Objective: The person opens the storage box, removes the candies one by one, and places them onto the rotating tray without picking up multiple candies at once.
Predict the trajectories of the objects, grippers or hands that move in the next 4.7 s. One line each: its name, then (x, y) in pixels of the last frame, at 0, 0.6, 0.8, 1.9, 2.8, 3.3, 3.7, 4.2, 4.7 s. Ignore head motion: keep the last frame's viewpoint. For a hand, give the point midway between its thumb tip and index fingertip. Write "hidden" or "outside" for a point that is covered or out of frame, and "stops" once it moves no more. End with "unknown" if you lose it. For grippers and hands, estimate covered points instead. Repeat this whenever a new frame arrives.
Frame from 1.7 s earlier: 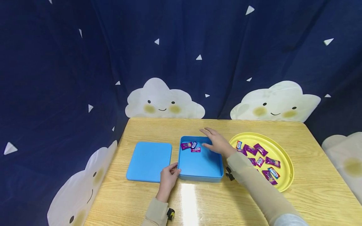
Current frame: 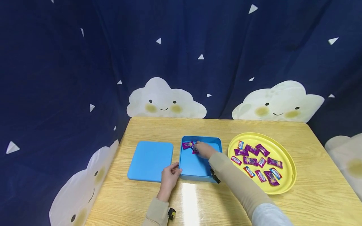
small pink wrapped candy: (195, 153) (196, 154) (196, 154) (219, 141) (245, 166) (241, 171) stops
right hand: (197, 151) (198, 153) (198, 153) (220, 142) (245, 166) (241, 171) (240, 172) (240, 172) (239, 152)

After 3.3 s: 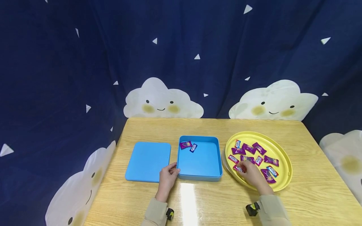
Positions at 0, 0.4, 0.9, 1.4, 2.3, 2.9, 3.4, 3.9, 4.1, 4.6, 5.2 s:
right hand: (238, 169) (238, 170) (238, 170) (236, 151) (201, 142) (194, 147) (194, 148) (192, 149) (194, 149) (195, 149) (193, 146)

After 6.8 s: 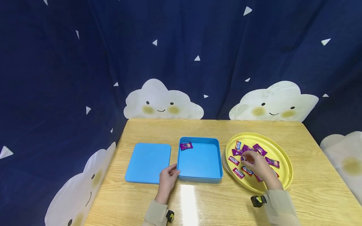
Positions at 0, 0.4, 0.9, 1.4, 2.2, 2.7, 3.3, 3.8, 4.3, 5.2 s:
small dark blue and white wrapped candy: (244, 158) (250, 170) (251, 178) stops
right hand: (243, 158) (250, 173) (250, 180) (249, 181) (249, 173) (232, 148) (201, 140) (189, 143) (187, 146) (186, 147)

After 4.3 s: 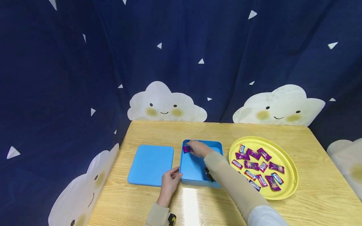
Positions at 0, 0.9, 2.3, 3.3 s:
purple wrapped candy: (188, 149) (188, 152) (203, 139) (251, 145)
right hand: (189, 148) (189, 150) (204, 140) (253, 145)

